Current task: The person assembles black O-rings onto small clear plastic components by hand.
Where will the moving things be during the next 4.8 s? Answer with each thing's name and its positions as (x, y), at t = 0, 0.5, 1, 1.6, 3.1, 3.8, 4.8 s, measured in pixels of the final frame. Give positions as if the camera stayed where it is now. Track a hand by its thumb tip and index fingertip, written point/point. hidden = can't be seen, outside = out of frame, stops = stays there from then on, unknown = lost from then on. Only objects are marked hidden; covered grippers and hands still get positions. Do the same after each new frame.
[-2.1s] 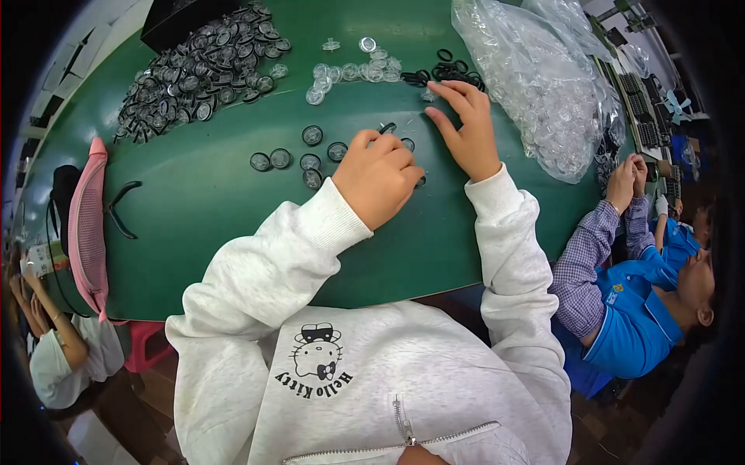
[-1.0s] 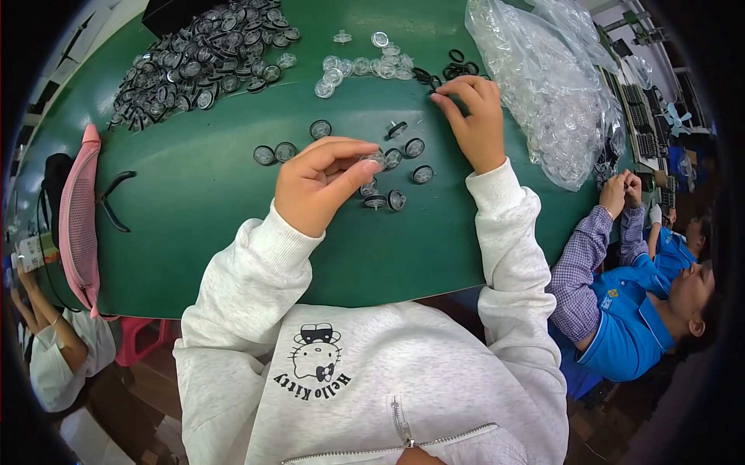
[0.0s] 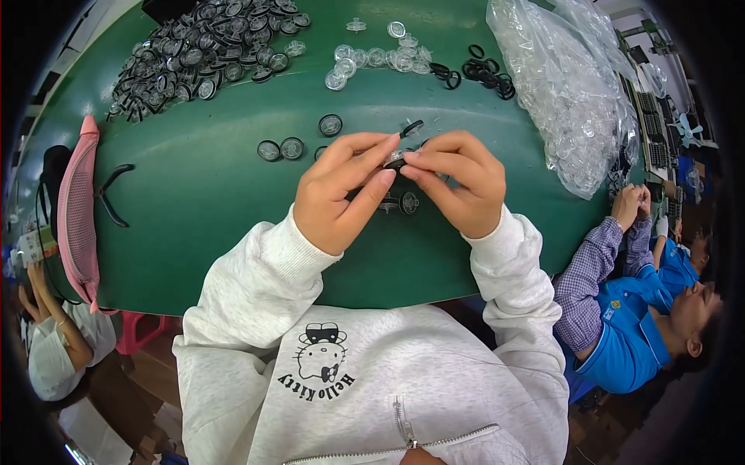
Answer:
clear plastic wheel hub: (395, 158) (399, 162) (403, 172) (404, 192) hidden (429, 149) (429, 149)
black O-ring: (396, 165) (397, 169) (403, 176) (405, 187) hidden (429, 148) (429, 148)
clear plastic wheel hub: (335, 80) (335, 80) (335, 80) (335, 80) (335, 80) (332, 80) (403, 161)
black O-ring: (453, 80) (453, 80) (453, 80) (453, 80) (456, 91) (469, 118) (405, 160)
left hand: (385, 181)/(398, 146) (386, 182)/(403, 152) (388, 191)/(404, 168) (389, 199)/(407, 175) (455, 149)/(459, 136) (340, 87)/(331, 71) (395, 183)/(403, 146)
right hand: (408, 176)/(412, 164) (409, 172)/(410, 166) (416, 180)/(416, 166) (420, 199)/(423, 181) (459, 97)/(457, 82) (470, 127)/(474, 109) (408, 178)/(411, 170)

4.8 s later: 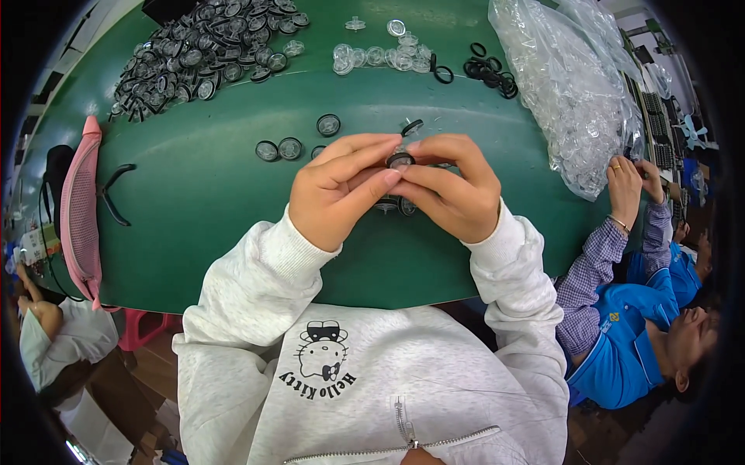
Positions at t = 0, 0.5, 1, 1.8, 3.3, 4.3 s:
clear plastic wheel hub: (398, 162) (403, 175) (399, 184) (397, 179) (422, 185) hidden
black O-ring: (400, 160) (403, 175) (399, 179) (397, 176) (422, 185) hidden
clear plastic wheel hub: (342, 66) (342, 66) (342, 66) (342, 66) (367, 139) (398, 155)
black O-ring: (443, 74) (443, 74) (443, 74) (443, 74) (445, 138) (408, 169)
left hand: (391, 184)/(399, 147) (388, 192)/(403, 160) (393, 196)/(403, 171) (389, 190)/(402, 169) (351, 134)/(355, 113) (395, 193)/(400, 143)
right hand: (405, 179)/(407, 171) (407, 184)/(410, 164) (414, 196)/(419, 176) (402, 189)/(405, 173) (459, 139)/(454, 126) (415, 177)/(415, 161)

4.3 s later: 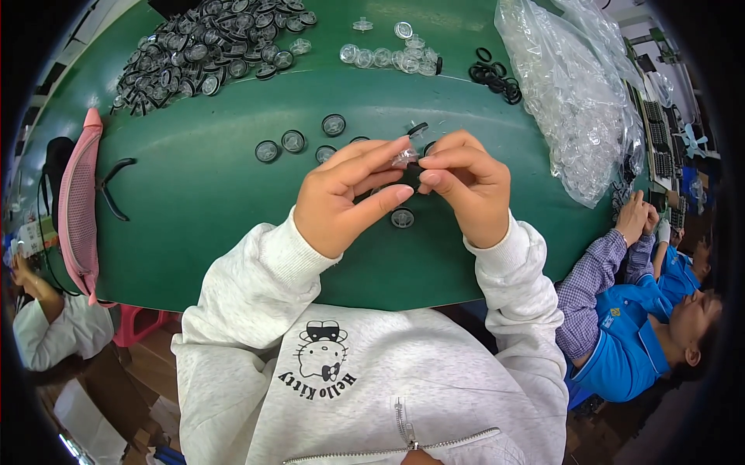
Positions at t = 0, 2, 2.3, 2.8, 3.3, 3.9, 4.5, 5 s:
clear plastic wheel hub: (405, 157) (405, 183) (403, 180) (406, 182) (399, 172) (408, 181) (429, 196) (433, 201)
black O-ring: (416, 171) (406, 185) (404, 178) (407, 183) (399, 168) (408, 181) (430, 197) (434, 201)
left hand: (401, 195)/(407, 146) (391, 197)/(396, 176) (389, 196)/(392, 173) (392, 196)/(392, 176) (389, 189)/(385, 164) (397, 196)/(402, 167) (409, 209)/(419, 194) (418, 180)/(429, 169)
right hand: (421, 179)/(422, 164) (415, 200)/(414, 182) (409, 194)/(410, 177) (409, 202)/(413, 178) (415, 195)/(418, 166) (410, 204)/(405, 170) (463, 107)/(466, 85) (436, 91)/(435, 73)

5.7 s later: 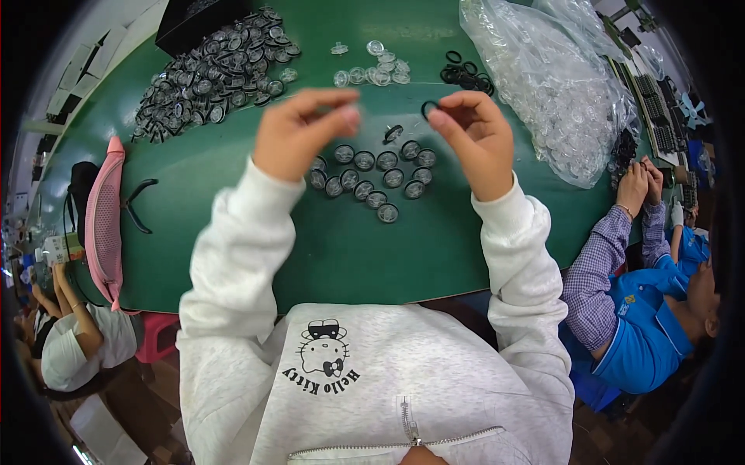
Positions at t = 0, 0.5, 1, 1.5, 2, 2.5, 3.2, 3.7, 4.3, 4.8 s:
clear plastic wheel hub: (353, 109) (369, 158) (378, 157) (379, 170) (383, 175) (381, 182) (388, 185) (443, 142) stops
black O-ring: (431, 112) (397, 162) (383, 167) (381, 172) (384, 178) (382, 178) (388, 185) (443, 142) stops
left hand: (347, 116)/(350, 94) (366, 182)/(368, 148) (382, 189)/(383, 152) (378, 194)/(382, 162) (378, 196)/(386, 172) (375, 198)/(382, 173) (379, 191)/(385, 176) (434, 140)/(437, 129) (338, 84)/(341, 65) (272, 90)/(265, 81)
right hand: (434, 119)/(438, 104) (405, 167)/(403, 149) (396, 179)/(395, 160) (393, 180)/(393, 159) (391, 187)/(386, 162) (397, 199)/(394, 169) (387, 187)/(391, 168) (474, 98)/(482, 89) (481, 100)/(487, 101) (477, 99)/(482, 101)

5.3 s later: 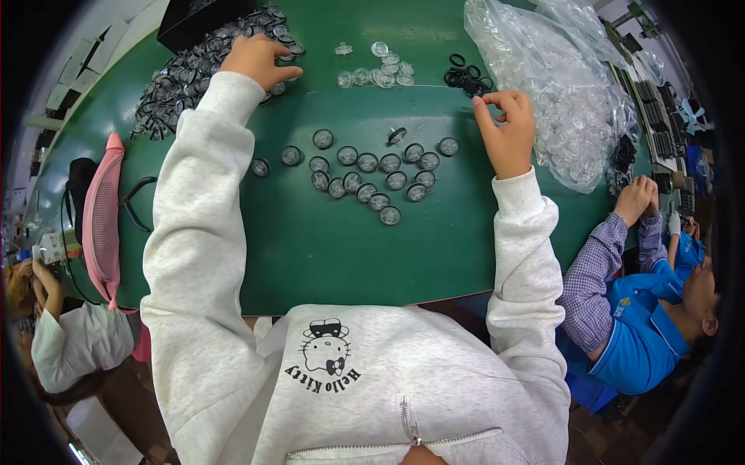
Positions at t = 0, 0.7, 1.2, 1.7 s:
clear plastic wheel hub: (291, 69) (364, 157) (359, 166) (310, 166)
black O-ring: (478, 96) (442, 127) (385, 167) (388, 168)
left hand: (286, 67)/(277, 59) (360, 177)/(359, 144) (354, 187)/(351, 154) (305, 158)/(302, 152)
right hand: (478, 103)/(484, 104) (442, 137)/(441, 123) (394, 169)/(388, 155) (392, 174)/(387, 160)

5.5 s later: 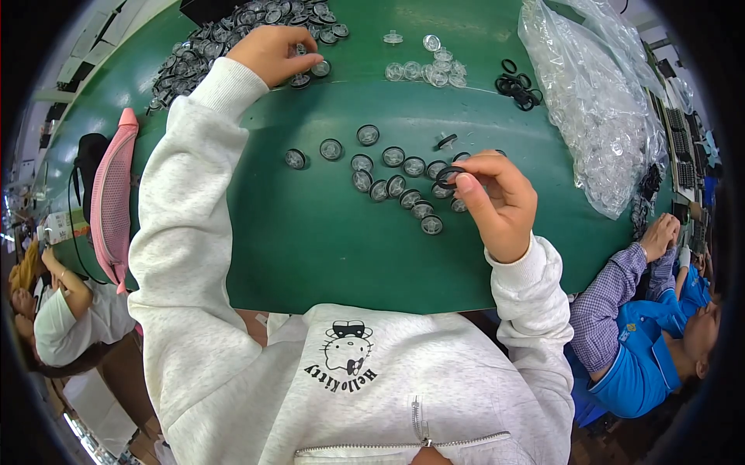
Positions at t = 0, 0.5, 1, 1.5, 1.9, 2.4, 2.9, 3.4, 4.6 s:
clear plastic wheel hub: hidden (396, 190) (411, 183) (424, 193) (423, 201) (424, 214) (422, 214) (421, 210) (513, 142)
black O-ring: (451, 177) (446, 186) (431, 204) (424, 199) (423, 205) (424, 215) (422, 216) (421, 211) (513, 142)
left hand: (311, 62)/(307, 54) (394, 198)/(403, 175) (409, 219)/(417, 169) (408, 219)/(423, 183) (406, 217)/(412, 195) (410, 227)/(412, 204) (406, 225)/(411, 207) (410, 221)/(411, 200) (397, 173)/(404, 158)
right hand: (455, 185)/(455, 170) (451, 191)/(451, 174) (440, 210)/(438, 195) (432, 212)/(435, 197) (422, 211)/(422, 188) (432, 229)/(432, 207) (431, 225)/(430, 211) (431, 227)/(431, 208) (508, 154)/(519, 140)

